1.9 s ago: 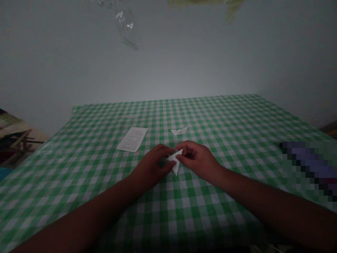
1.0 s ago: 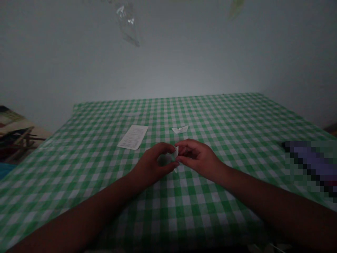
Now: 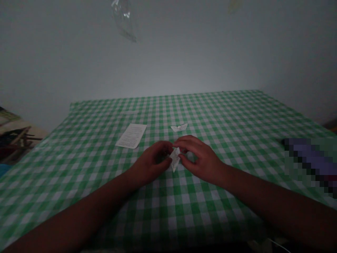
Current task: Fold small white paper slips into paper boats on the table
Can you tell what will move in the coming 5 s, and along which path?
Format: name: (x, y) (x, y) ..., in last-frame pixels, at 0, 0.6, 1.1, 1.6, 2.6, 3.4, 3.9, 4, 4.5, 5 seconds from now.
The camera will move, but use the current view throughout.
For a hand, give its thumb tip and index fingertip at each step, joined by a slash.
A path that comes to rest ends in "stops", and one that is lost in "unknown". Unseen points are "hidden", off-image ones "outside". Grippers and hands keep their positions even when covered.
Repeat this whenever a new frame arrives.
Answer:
small folded white paper slip: (175, 159) (174, 156) (172, 148) (172, 148) (173, 153) (176, 159) stops
left hand: (172, 160)/(175, 148) (173, 155)/(169, 146) (165, 151)/(166, 143) (165, 149)/(163, 140) (169, 154)/(168, 145) (169, 165)/(176, 161) (172, 162)/(176, 160) (171, 162)/(176, 160) (169, 158)/(175, 159) (169, 160)/(174, 158)
right hand: (182, 156)/(171, 147) (171, 171)/(171, 145) (178, 158)/(176, 140) (179, 156)/(175, 143) (181, 152)/(179, 149) (180, 158)/(179, 158) (177, 162)/(178, 158) (177, 163)/(178, 158) stops

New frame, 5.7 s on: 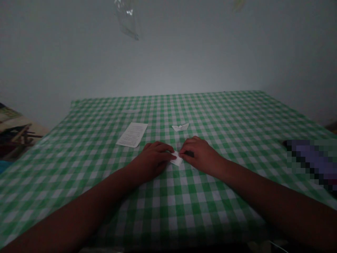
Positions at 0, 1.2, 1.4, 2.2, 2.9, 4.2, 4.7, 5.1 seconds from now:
left hand: (167, 161)/(177, 159) (165, 161)/(176, 160) (165, 161)/(177, 161) (174, 162)/(176, 159) (172, 161)/(175, 159) (167, 159)/(173, 153) (169, 161)/(173, 154) (171, 162)/(172, 155)
right hand: (180, 156)/(179, 157) (182, 156)/(177, 156) (184, 155)/(178, 156) (180, 156)/(175, 155) (181, 161)/(179, 161) (179, 165)/(174, 154) (183, 167)/(183, 161) (180, 167)/(176, 161)

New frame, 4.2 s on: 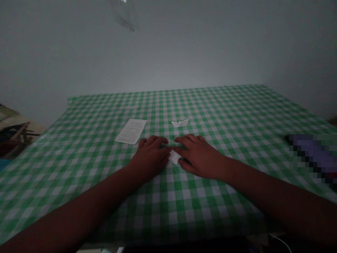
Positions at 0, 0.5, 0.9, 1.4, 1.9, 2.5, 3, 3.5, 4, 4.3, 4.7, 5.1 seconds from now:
left hand: (167, 155)/(173, 150) (169, 158)/(173, 151) (171, 158)/(172, 151) (171, 158)/(172, 152) (167, 157)/(173, 152) (170, 158)/(169, 159) (170, 154)/(169, 151) (168, 155)/(170, 153) (159, 147)/(158, 153) (163, 148)/(154, 150) (161, 142)/(158, 151) (159, 161)/(171, 136)
right hand: (180, 161)/(174, 150) (183, 164)/(183, 157) (180, 163)/(176, 157) (180, 166)/(176, 159) (177, 163)/(175, 160) (177, 157)/(178, 159) (178, 154)/(179, 156) (181, 154)/(178, 156) (187, 153)/(190, 155) (180, 157)/(196, 162) (176, 160)/(187, 169) (187, 156)/(175, 132)

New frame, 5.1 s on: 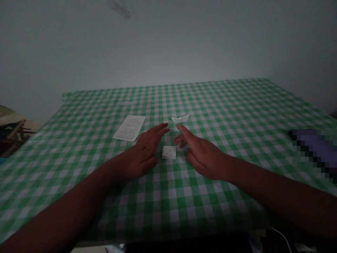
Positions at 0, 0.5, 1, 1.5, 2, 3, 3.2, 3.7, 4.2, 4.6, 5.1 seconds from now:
small folded white paper slip: (169, 153) (170, 157) (175, 149) (173, 147) (172, 144) (176, 152) (176, 151) (175, 150) stops
left hand: (159, 158)/(170, 132) (166, 158)/(170, 158) (170, 150)/(171, 150) (169, 151)/(168, 150) (167, 149)/(165, 147) (171, 156)/(171, 143) (170, 156)/(171, 141) (170, 153)/(168, 153) (169, 153)/(168, 153) (165, 150)/(166, 149) (166, 151)/(166, 152)
right hand: (187, 152)/(175, 128) (177, 163)/(173, 149) (181, 149)/(180, 152) (179, 150)/(177, 148) (180, 148)/(180, 147) (177, 150)/(180, 153) (177, 150)/(179, 154) (177, 153)/(180, 155) (179, 151)/(180, 151) stops

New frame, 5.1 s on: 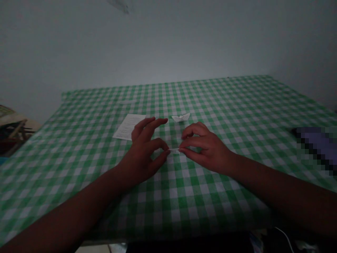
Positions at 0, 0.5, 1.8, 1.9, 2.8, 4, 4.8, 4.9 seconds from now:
small folded white paper slip: (174, 150) (174, 153) (174, 158) (173, 157) (171, 158) (171, 156) (176, 152) (176, 152)
left hand: (167, 150)/(167, 151) (171, 154)/(171, 153) (168, 151)/(168, 154) (166, 149)/(166, 153) (164, 156)/(170, 156) (163, 158)/(169, 155) (171, 160)/(172, 154) (170, 161)/(173, 154)
right hand: (182, 151)/(181, 152) (181, 154)/(180, 154) (180, 152)/(178, 152) (180, 153)/(177, 152) (177, 165)/(168, 157) (184, 157)/(175, 153) (185, 151)/(187, 153) (183, 152)/(185, 153)

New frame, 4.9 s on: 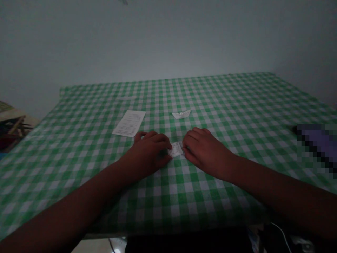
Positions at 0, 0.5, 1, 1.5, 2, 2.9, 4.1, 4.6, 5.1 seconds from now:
small folded white paper slip: (176, 149) (176, 149) (174, 151) (175, 150) (176, 149) (175, 150) (173, 148) (176, 148) (175, 159)
left hand: (170, 157)/(173, 150) (170, 155)/(173, 153) (171, 155)/(171, 149) (171, 156)/(171, 151) (171, 157)/(171, 151) (170, 159)/(171, 151) (173, 153)/(175, 139) (169, 148)/(173, 147) (172, 163)/(172, 157)
right hand: (184, 149)/(185, 150) (183, 153)/(185, 156) (183, 157)/(179, 158) (183, 152)/(182, 152) (178, 158)/(176, 160) (180, 142)/(181, 145) (177, 148)/(176, 146) (180, 148)/(178, 148) (180, 163)/(178, 161)

